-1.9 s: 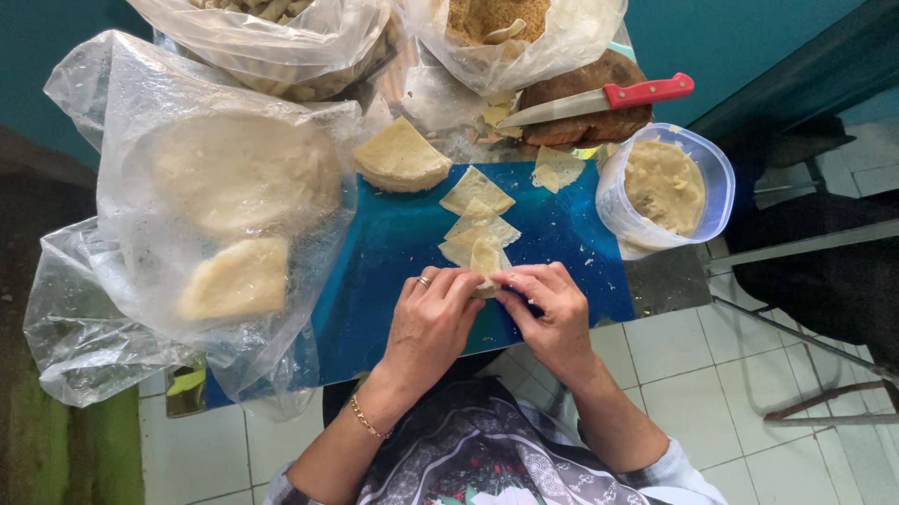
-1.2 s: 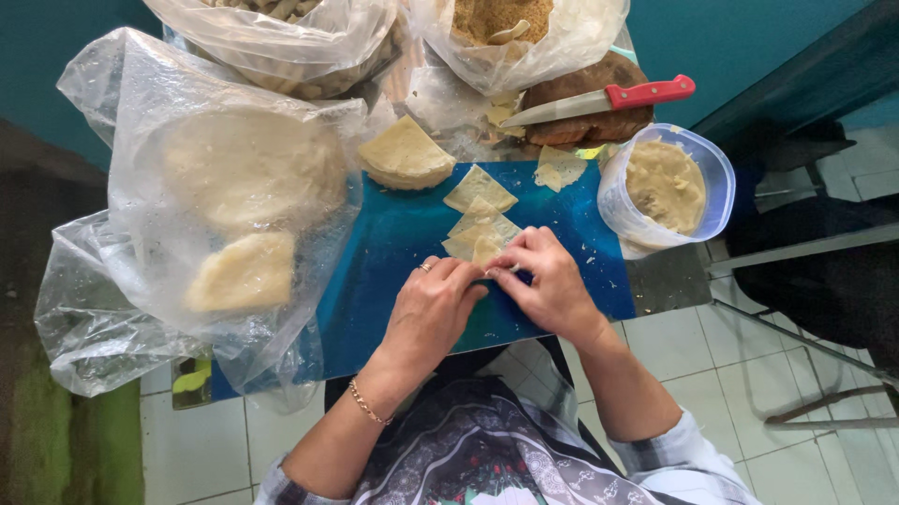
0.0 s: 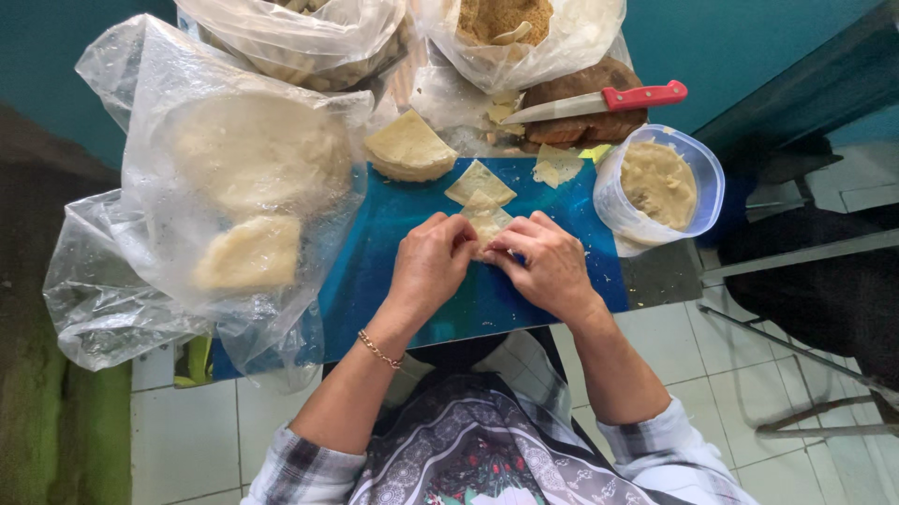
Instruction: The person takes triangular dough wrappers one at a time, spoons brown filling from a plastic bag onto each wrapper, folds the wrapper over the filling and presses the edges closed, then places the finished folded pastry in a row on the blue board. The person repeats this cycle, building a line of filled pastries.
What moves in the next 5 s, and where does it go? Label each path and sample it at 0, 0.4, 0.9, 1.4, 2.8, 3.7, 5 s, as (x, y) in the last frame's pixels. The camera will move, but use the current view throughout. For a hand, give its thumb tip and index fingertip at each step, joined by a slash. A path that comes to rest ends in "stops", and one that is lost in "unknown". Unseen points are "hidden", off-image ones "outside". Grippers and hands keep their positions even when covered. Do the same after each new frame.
small pale spoon: (515, 32) (515, 32) (515, 32) (515, 32) hidden (524, 16) (514, 227)
triangular dough wrapper: (480, 250) (483, 244) (489, 300) (491, 304) hidden hidden hidden
left hand: (470, 241)/(467, 237) (463, 237)/(462, 233) (454, 239)/(456, 233) (480, 318)/(478, 317) (482, 284)/(480, 268) (479, 284)/(475, 265) (448, 259)/(464, 233)
right hand: (485, 258)/(494, 250) (499, 246)/(507, 240) (501, 315)/(501, 307) (497, 318)/(506, 304) outside (563, 11)/(556, 21) (553, 218)/(544, 218)

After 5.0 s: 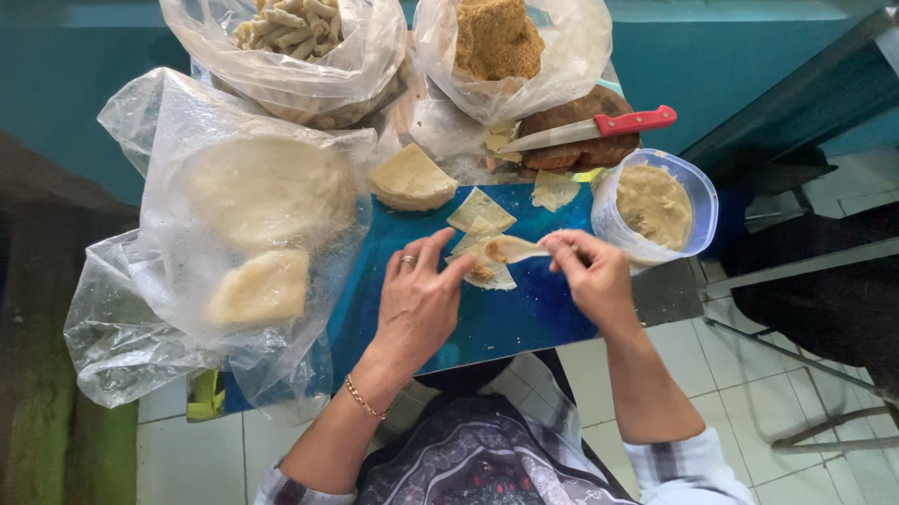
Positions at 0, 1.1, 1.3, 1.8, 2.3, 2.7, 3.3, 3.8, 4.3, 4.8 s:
small pale spoon: (515, 250) (496, 72) stops
triangular dough wrapper: (487, 274) (489, 268) (486, 271) (484, 265) (497, 294) (499, 302) (501, 315) (500, 313) (497, 301) hidden
left hand: (452, 283)/(467, 257) (471, 269)/(465, 260) (470, 273)/(469, 253) (469, 273)/(473, 268) (463, 258)/(467, 249) (490, 324)/(493, 319) (496, 337)/(492, 336) (491, 335)/(493, 327) (488, 314)/(491, 302) (467, 316)/(464, 295)
right hand: (553, 239)/(545, 239) (501, 282)/(512, 275) (498, 283)/(508, 272) (491, 282)/(487, 262) (509, 311)/(509, 305) (508, 321)/(513, 314) (509, 332)/(515, 323) (515, 331)/(511, 316) (496, 336)/(499, 283) (432, 113)/(426, 103)

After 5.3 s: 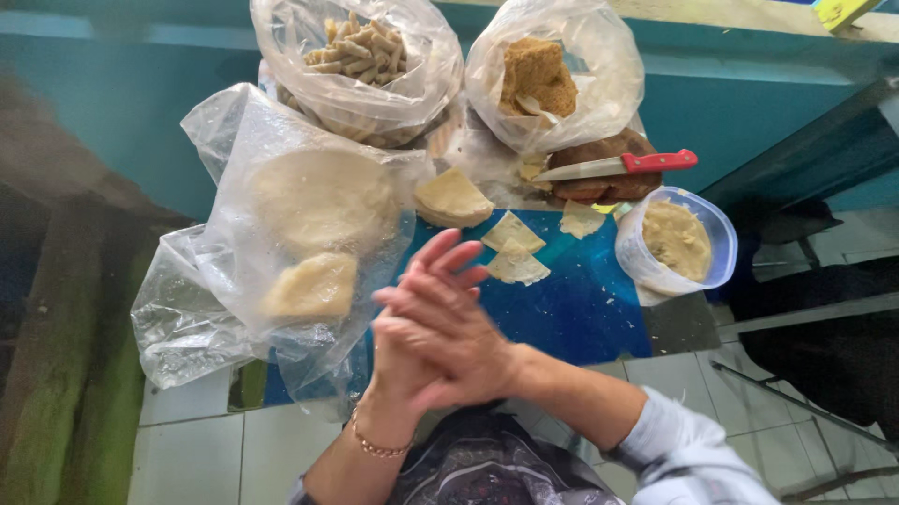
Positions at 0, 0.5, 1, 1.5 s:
left hand: (407, 279)/(455, 250) (536, 280)/(529, 285) (450, 212)/(500, 194) (505, 254)/(536, 236)
right hand: (420, 385)/(388, 313) (513, 315)/(497, 275) (470, 281)/(474, 221) (616, 334)/(609, 291)

